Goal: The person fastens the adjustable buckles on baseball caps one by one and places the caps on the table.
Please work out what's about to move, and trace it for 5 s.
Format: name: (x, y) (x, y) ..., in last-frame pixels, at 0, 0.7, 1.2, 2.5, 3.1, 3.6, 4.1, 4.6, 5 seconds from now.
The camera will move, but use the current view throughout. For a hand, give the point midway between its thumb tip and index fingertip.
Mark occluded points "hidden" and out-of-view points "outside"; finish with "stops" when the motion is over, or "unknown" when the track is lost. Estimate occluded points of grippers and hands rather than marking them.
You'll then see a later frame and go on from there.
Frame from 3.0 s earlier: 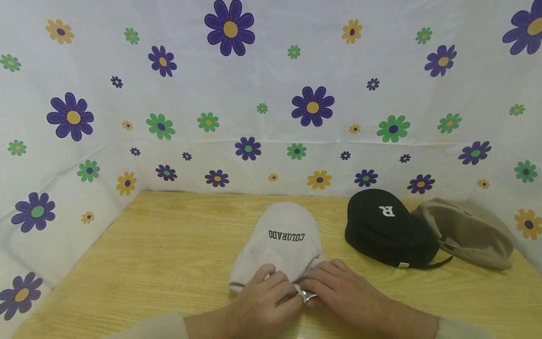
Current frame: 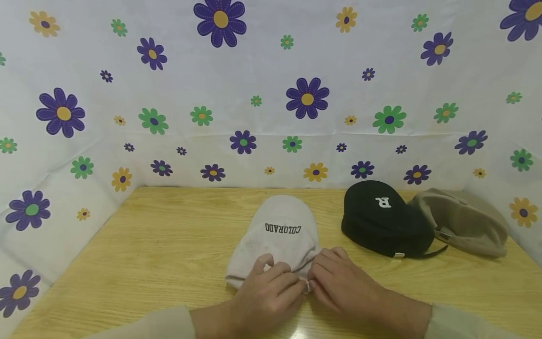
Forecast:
right hand: (299, 273) (306, 269) (309, 267) (299, 281) (295, 281) (296, 281) (296, 280) (304, 278) (308, 278)

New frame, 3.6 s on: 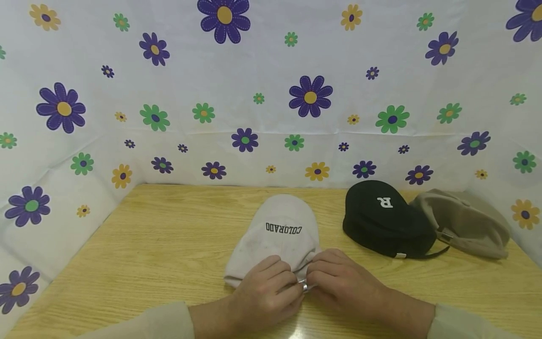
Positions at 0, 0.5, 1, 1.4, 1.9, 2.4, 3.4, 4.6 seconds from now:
right hand: (297, 280) (298, 280) (305, 278) (309, 277) (311, 276) (314, 275) (297, 282) (302, 282)

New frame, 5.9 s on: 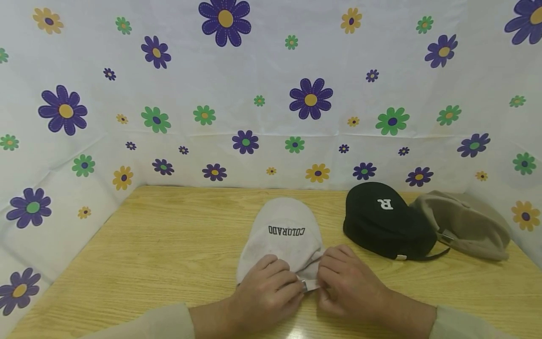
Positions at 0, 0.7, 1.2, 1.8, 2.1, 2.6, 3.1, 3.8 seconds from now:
light grey COLORADO baseball cap: (282, 245) (283, 246) (285, 246) (284, 245) (284, 245) (290, 248) (291, 247) (297, 225)
left hand: (291, 281) (291, 280) (289, 278) (290, 278) (289, 281) (292, 286) (295, 283) (296, 258)
right hand: (314, 279) (316, 278) (317, 275) (314, 274) (300, 275) (293, 283) (296, 282) (301, 257)

